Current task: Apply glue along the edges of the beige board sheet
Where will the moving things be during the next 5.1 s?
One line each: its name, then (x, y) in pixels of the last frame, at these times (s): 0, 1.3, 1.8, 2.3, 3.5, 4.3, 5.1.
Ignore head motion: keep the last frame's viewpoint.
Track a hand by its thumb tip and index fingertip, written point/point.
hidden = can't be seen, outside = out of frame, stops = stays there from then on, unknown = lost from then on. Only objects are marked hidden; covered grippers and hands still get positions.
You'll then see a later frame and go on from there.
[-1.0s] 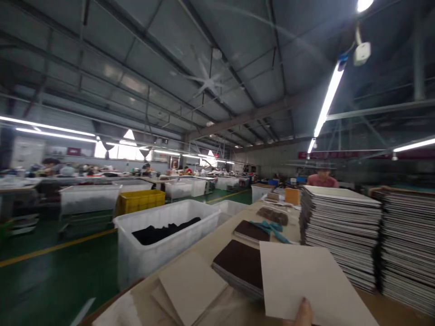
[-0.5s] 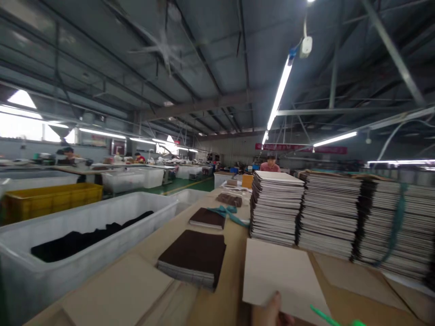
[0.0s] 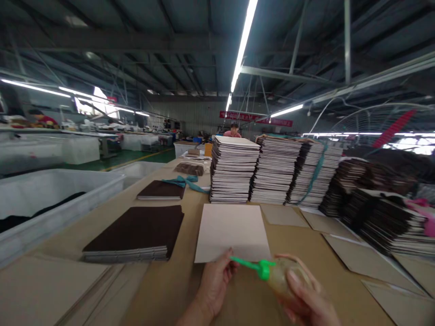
beige board sheet: (232, 233) hidden hidden (243, 233) (241, 235) (244, 240) (245, 245)
glue bottle with green nozzle: (282, 277) (242, 266) (243, 265) (246, 263) (249, 256) (254, 245) (265, 225)
right hand: (292, 271)/(279, 258) (243, 267)/(243, 253) (244, 271)/(242, 258) (245, 269)/(245, 256) (248, 260)/(247, 248) (252, 249)/(252, 238) (265, 224)/(269, 214)

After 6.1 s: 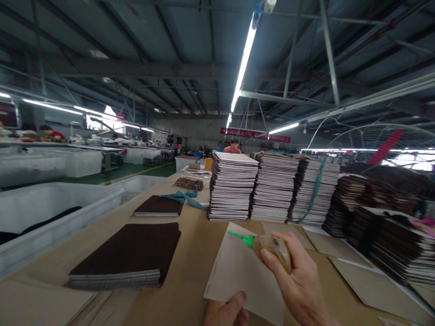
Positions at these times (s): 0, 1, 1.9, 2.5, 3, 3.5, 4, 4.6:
glue bottle with green nozzle: (269, 248) (289, 254) (318, 269) (328, 272) (332, 280) (331, 277) (335, 292) outside
right hand: (268, 249)/(271, 236) (288, 255)/(291, 244) (313, 264)/(315, 260) (324, 268)/(327, 262) (327, 277)/(330, 269) (327, 279)/(330, 273) (332, 289)/(335, 282) (331, 324)/(331, 314)

